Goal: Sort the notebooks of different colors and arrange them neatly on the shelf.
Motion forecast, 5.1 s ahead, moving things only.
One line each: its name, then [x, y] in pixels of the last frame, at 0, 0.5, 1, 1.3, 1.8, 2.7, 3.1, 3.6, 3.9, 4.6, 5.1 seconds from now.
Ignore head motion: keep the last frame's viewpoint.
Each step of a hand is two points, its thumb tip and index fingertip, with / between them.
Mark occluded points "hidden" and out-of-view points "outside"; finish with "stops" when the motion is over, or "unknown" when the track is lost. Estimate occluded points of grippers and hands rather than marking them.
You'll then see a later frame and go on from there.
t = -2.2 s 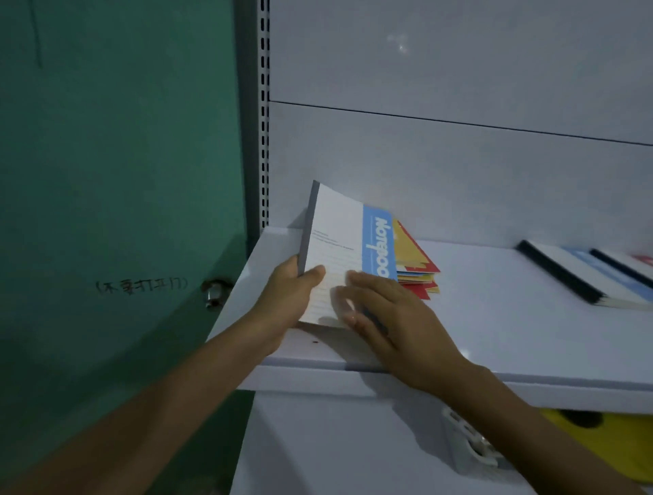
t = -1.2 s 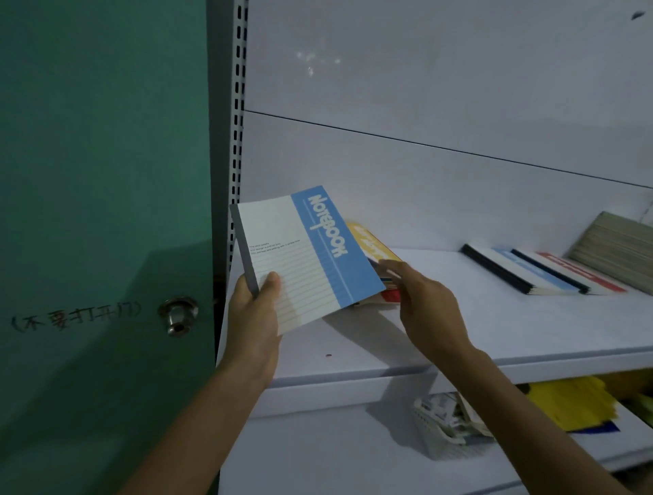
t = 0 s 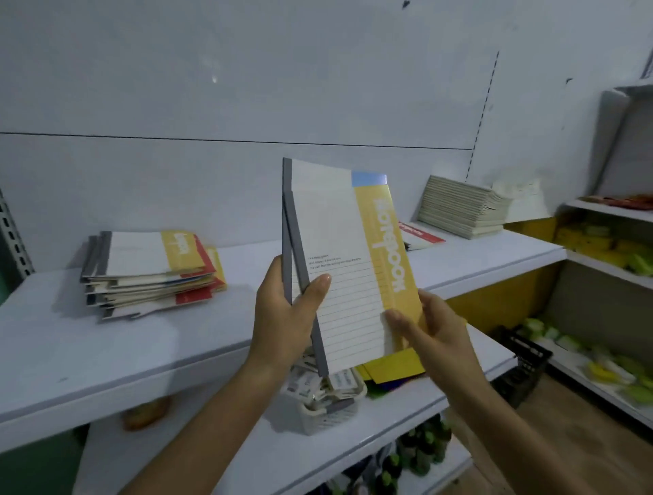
blue and white notebook: [326, 182] [364, 271] [314, 207] [333, 207] [356, 208] [352, 242] [352, 246] [345, 248] [345, 251] [342, 240] [353, 239]
yellow and white notebook: [354, 276] [459, 264] [393, 223] [342, 198] [323, 205] [302, 254] [298, 252] [298, 252] [298, 252] [298, 252] [303, 252]
left hand: [326, 274]/[318, 257] [372, 276]/[363, 241] [359, 228]/[362, 230] [310, 201]/[322, 197] [297, 207]/[306, 206] [295, 253]/[296, 233] [374, 247]/[349, 232] [371, 254]/[350, 237] [371, 252]/[347, 241] [374, 253]/[348, 246] [341, 261]/[317, 249]
right hand: [389, 311]/[394, 290] [495, 291]/[485, 294] [429, 246]/[419, 251] [389, 211]/[371, 218] [353, 211]/[344, 211] [368, 223]/[367, 216] [366, 233]/[363, 222] [367, 236]/[360, 226] [366, 237]/[359, 232] [364, 234]/[363, 239] [340, 237]/[331, 227]

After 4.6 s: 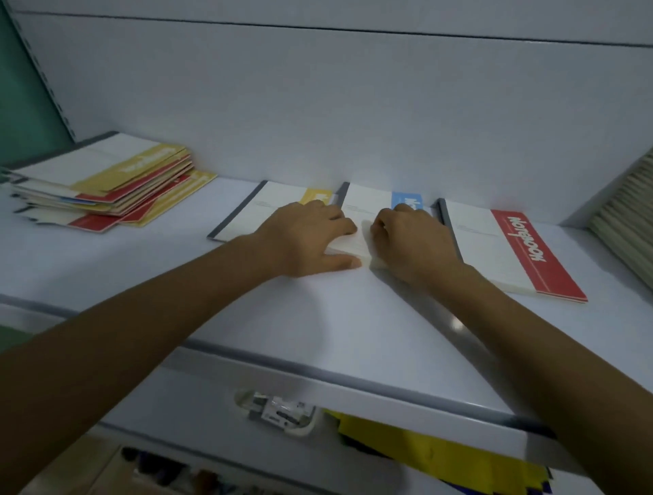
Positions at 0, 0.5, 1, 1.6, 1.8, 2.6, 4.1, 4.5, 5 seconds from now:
blue and white notebook: [375, 216] [401, 226] stops
yellow and white notebook: [273, 209] [279, 215] [282, 223] stops
yellow and white notebook: [107, 163] [107, 163] [107, 163] [125, 167] [70, 187] outside [56, 144] [200, 159] [243, 166]
yellow and white notebook: hidden hidden hidden hidden outside [43, 161] outside [166, 202] [255, 195]
left hand: [358, 260]/[349, 230] [280, 250]/[281, 218] [42, 208]/[57, 215] outside outside outside outside [115, 207]/[136, 187] [204, 188]/[218, 187]
right hand: [380, 219]/[386, 227] [297, 211]/[303, 189] [78, 176]/[92, 157] [24, 188]/[50, 168] outside [9, 204]/[53, 166] [32, 205]/[37, 197] [205, 220]/[223, 204] [298, 207]/[301, 196]

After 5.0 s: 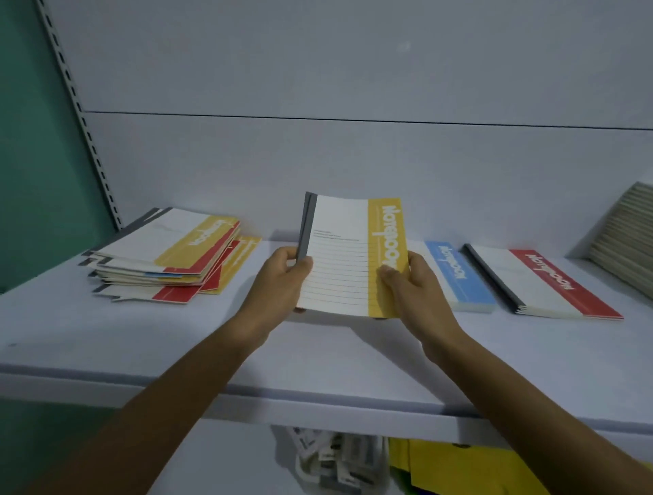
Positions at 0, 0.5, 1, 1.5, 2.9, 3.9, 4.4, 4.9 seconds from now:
yellow and white notebook: [354, 256] [343, 253] [334, 275] [335, 271] [329, 269] [342, 267] stops
yellow and white notebook: [168, 239] [168, 239] [168, 239] [168, 239] [168, 239] [168, 239] [181, 239] [143, 261]
left hand: [305, 253]/[312, 251] [308, 254]/[314, 253] [312, 259]/[305, 261] [323, 300]/[318, 268] [305, 300]/[303, 271] [248, 275]/[249, 271] [75, 268]/[88, 274] [42, 245]/[75, 267]
right hand: [389, 263]/[387, 253] [368, 245]/[366, 246] [356, 249]/[368, 252] [352, 242]/[363, 232] [312, 295]/[318, 274] [264, 266]/[269, 260] [103, 255]/[151, 233] [82, 311]/[109, 283]

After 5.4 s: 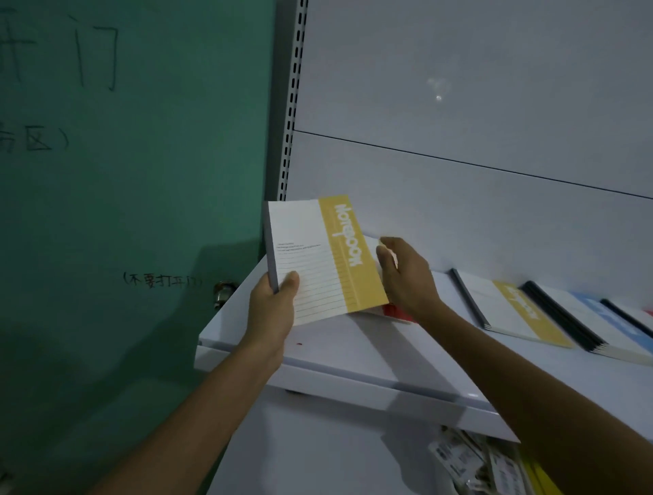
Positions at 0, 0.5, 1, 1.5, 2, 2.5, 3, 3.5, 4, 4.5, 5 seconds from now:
yellow and white notebook: [324, 259] [310, 249] [281, 244] [334, 230] [559, 306] [636, 366] [545, 293] hidden hidden hidden hidden
yellow and white notebook: [372, 247] [378, 257] [302, 265] [385, 295] outside outside outside [545, 304] [527, 299] [522, 300] [515, 303]
left hand: [296, 272]/[301, 263] [283, 264]/[287, 260] [274, 256]/[297, 260] [336, 298]/[335, 275] outside/[647, 379] outside [576, 316]/[560, 291] [528, 297]/[470, 307] [523, 327]/[483, 300] [521, 328]/[488, 292] [514, 330]/[483, 304]
right hand: [381, 245]/[379, 240] [400, 283]/[385, 266] [327, 322]/[316, 290] [374, 348]/[371, 321] outside outside [646, 379]/[651, 331] [538, 337]/[542, 317] [537, 326]/[537, 323] [533, 332]/[535, 326] [532, 332]/[532, 324]

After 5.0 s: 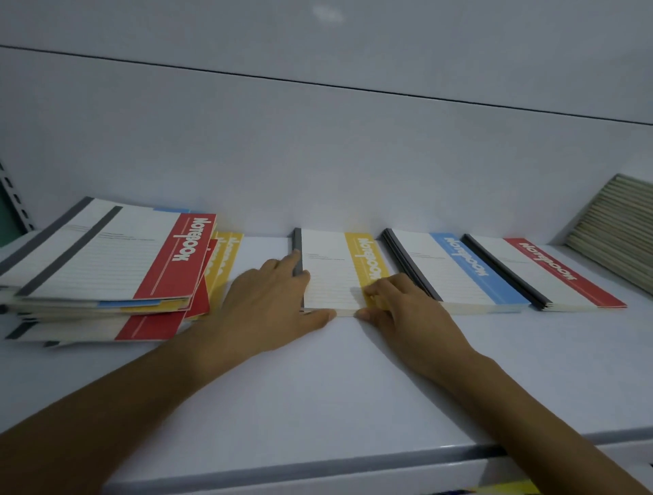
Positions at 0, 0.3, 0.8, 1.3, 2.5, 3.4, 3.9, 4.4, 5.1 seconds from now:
red and white notebook: [120, 254] [120, 254] [120, 254] [120, 254] [56, 243] outside outside [27, 187] [561, 338]
blue and white notebook: [61, 242] [61, 242] [61, 242] [61, 242] [61, 242] [88, 251] [109, 234] [169, 327] outside
left hand: [335, 308]/[310, 276] [339, 310]/[308, 273] [330, 423]/[333, 410] [26, 494]/[76, 462] outside outside outside [32, 328]/[88, 301] [539, 347]/[543, 326]
right hand: [358, 305]/[366, 290] [380, 305]/[372, 287] [427, 463]/[406, 450] outside [61, 287]/[54, 258] outside/[71, 259] [39, 312]/[74, 301] [163, 488]/[102, 389] outside

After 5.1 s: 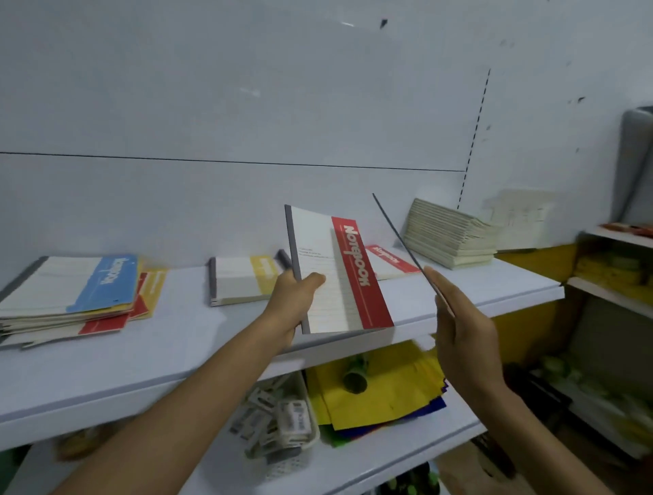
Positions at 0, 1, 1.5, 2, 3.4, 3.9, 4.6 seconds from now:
red and white notebook: [337, 272] [383, 243] [383, 259] stops
blue and white notebook: [413, 255] [434, 216] [397, 204] [409, 207] [324, 254] [323, 257] [338, 258]
left hand: [321, 274]/[325, 266] [388, 245]/[366, 229] [375, 263]/[381, 232] [410, 270]/[400, 257] [321, 276]/[316, 276] [323, 283]/[316, 275] [347, 296]/[341, 281]
right hand: [437, 305]/[429, 267] [453, 240]/[447, 219] [415, 223]/[409, 208] [424, 221]/[420, 208] [325, 282]/[323, 273] [334, 283]/[324, 261] [369, 278]/[366, 265]

